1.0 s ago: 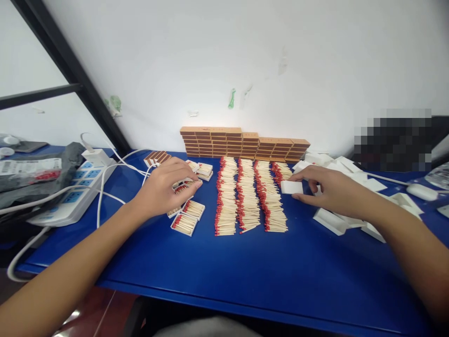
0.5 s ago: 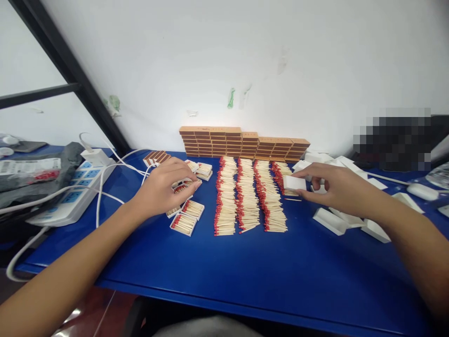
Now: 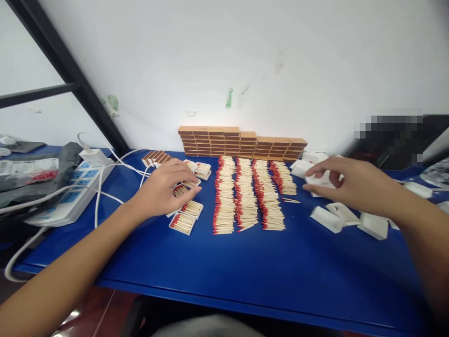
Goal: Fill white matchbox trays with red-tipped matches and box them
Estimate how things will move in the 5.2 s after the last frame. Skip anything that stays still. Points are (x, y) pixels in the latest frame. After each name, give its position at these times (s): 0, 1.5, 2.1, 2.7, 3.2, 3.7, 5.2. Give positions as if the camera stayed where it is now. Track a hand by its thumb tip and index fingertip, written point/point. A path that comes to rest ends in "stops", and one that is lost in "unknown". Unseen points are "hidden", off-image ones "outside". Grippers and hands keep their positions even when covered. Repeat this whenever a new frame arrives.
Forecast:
white matchbox tray: (192, 209) (192, 209) (190, 204) (195, 201) (217, 207) (232, 221) (298, 194)
left hand: (199, 189)/(199, 187) (194, 213)/(192, 198) (197, 210)/(192, 202) (198, 208)/(196, 200) (218, 214)/(221, 199) (231, 237)/(235, 199) (202, 188)/(204, 178)
right hand: (307, 187)/(310, 178) (290, 182)/(291, 186) (289, 182)/(290, 186) (287, 182)/(290, 187) (251, 216)/(244, 201) (237, 236)/(233, 214) (300, 202)/(288, 195)

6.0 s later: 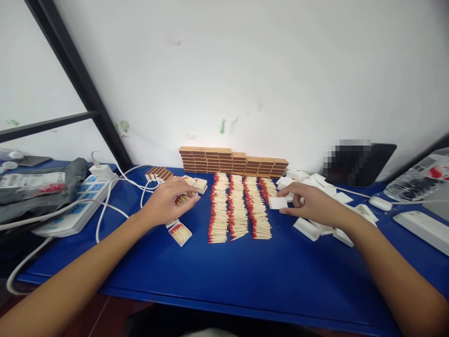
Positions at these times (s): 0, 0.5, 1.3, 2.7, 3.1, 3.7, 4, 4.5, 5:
white matchbox tray: (279, 202) (277, 203) (279, 199) (294, 195) stops
white matchbox tray: (180, 234) (180, 234) (180, 234) (180, 234) (180, 234) (186, 228) (187, 227) (188, 224) (193, 218)
left hand: (198, 198)/(199, 195) (198, 197)/(200, 196) (197, 197)/(199, 197) (172, 245)/(189, 217) (173, 241)/(184, 223) (179, 238)/(184, 222) (179, 238)/(184, 222) (181, 235)/(185, 221) (187, 230)/(188, 216)
right hand: (279, 209)/(279, 197) (279, 210)/(277, 199) (279, 206)/(277, 196) (293, 197)/(297, 195) (299, 186)/(301, 180) (294, 178)/(303, 183) (296, 179)/(304, 183) (299, 174)/(305, 177) (276, 191)/(281, 195)

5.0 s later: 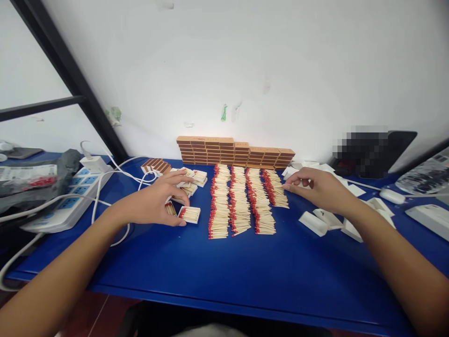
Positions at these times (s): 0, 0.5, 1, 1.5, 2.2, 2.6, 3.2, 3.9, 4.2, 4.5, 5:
white matchbox tray: (189, 214) (192, 207) (194, 204) (197, 195) (198, 196) (198, 195) (226, 226) (289, 219) (285, 209) stops
empty white matchbox tray: (313, 224) (313, 224) (313, 224) (313, 224) (313, 224) (343, 227) (338, 224) hidden hidden hidden hidden
left hand: (184, 225)/(185, 211) (189, 217)/(187, 206) (191, 213)/(189, 201) (194, 205)/(195, 191) (195, 205)/(195, 191) (196, 204)/(196, 191) (224, 243)/(230, 219) (203, 204)/(204, 197) (202, 200)/(203, 195) (199, 197)/(201, 193) (198, 195)/(201, 192)
right hand: (280, 184)/(285, 188) (292, 188)/(291, 182) (299, 176)/(300, 169) (298, 177)/(297, 171) (298, 219)/(303, 214) (314, 212)/(325, 212) (234, 239)/(220, 215) (292, 226)/(293, 216) (290, 216)/(295, 213) (287, 209)/(297, 212) (286, 207)/(289, 199)

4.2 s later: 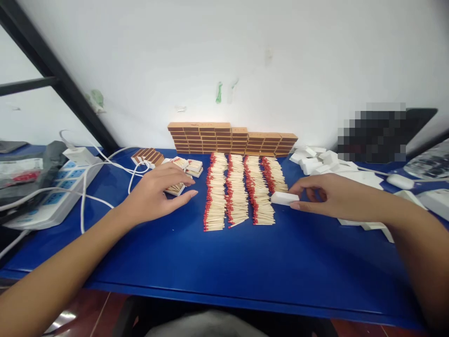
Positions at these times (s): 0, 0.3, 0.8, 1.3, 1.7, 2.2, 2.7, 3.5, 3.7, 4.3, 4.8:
white matchbox tray: (285, 198) (283, 195) (282, 198) (282, 196) (286, 192) (323, 173) hidden hidden hidden hidden hidden
left hand: (195, 192)/(196, 186) (192, 189)/(194, 184) (191, 187)/(194, 183) (191, 187)/(193, 183) (191, 187)/(194, 183) (191, 188)/(194, 184) (183, 177)/(184, 174) (179, 183)/(181, 153) (180, 183)/(182, 152) (177, 184)/(177, 154) (168, 182)/(169, 161)
right hand: (290, 206)/(295, 203) (287, 199)/(298, 201) (287, 197)/(290, 188) (282, 205)/(284, 195) (283, 201)/(288, 189) (313, 187)/(318, 174) (280, 208)/(292, 211) (285, 199)/(291, 201) (285, 196)/(294, 199) (285, 192)/(292, 195) (286, 191)/(292, 193)

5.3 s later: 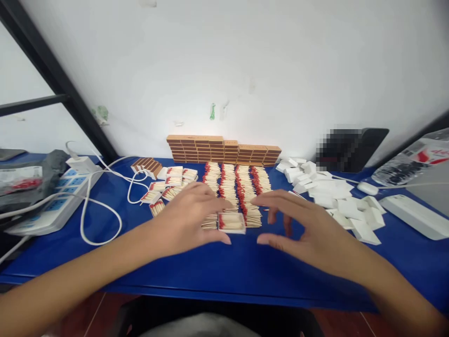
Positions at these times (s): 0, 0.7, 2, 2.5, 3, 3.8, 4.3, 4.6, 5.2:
white matchbox tray: (232, 222) (275, 222) (275, 218) (277, 217) (274, 210) (271, 208) (272, 208) (276, 205) hidden
left hand: (231, 239)/(232, 208) (190, 171)/(189, 163) (172, 170)/(175, 163) (173, 169)/(175, 164) (173, 169)/(174, 165) (172, 168)/(174, 164) (173, 169)/(174, 167) (173, 169)/(175, 168) (172, 170)/(172, 162)
right hand: (259, 234)/(250, 208) (279, 228)/(271, 214) (277, 225)/(273, 214) (278, 228)/(276, 220) (272, 213)/(277, 214) (273, 215)/(266, 201) (275, 216)/(271, 203) (278, 212)/(278, 201) (273, 223)/(276, 222)

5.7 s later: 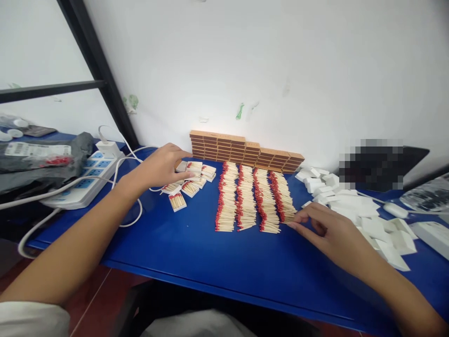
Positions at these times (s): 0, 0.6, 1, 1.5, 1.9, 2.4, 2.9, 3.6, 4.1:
white matchbox tray: (194, 168) (194, 168) (196, 166) (250, 241) (296, 244) (297, 232) (294, 225) stops
left hand: (194, 173)/(194, 159) (198, 174)/(199, 162) (201, 172)/(202, 159) (258, 265)/(267, 219) (232, 207)/(237, 188) (223, 192)/(230, 180) (223, 194)/(227, 185) (223, 193)/(226, 188) (223, 194)/(226, 189)
right hand: (291, 223)/(295, 225) (293, 189)/(296, 193) (288, 186)/(290, 190) (255, 253)/(245, 231) (300, 255)/(294, 237) (303, 238)/(296, 231) (302, 225)/(295, 223) (294, 231)/(291, 219) (297, 231)/(295, 219)

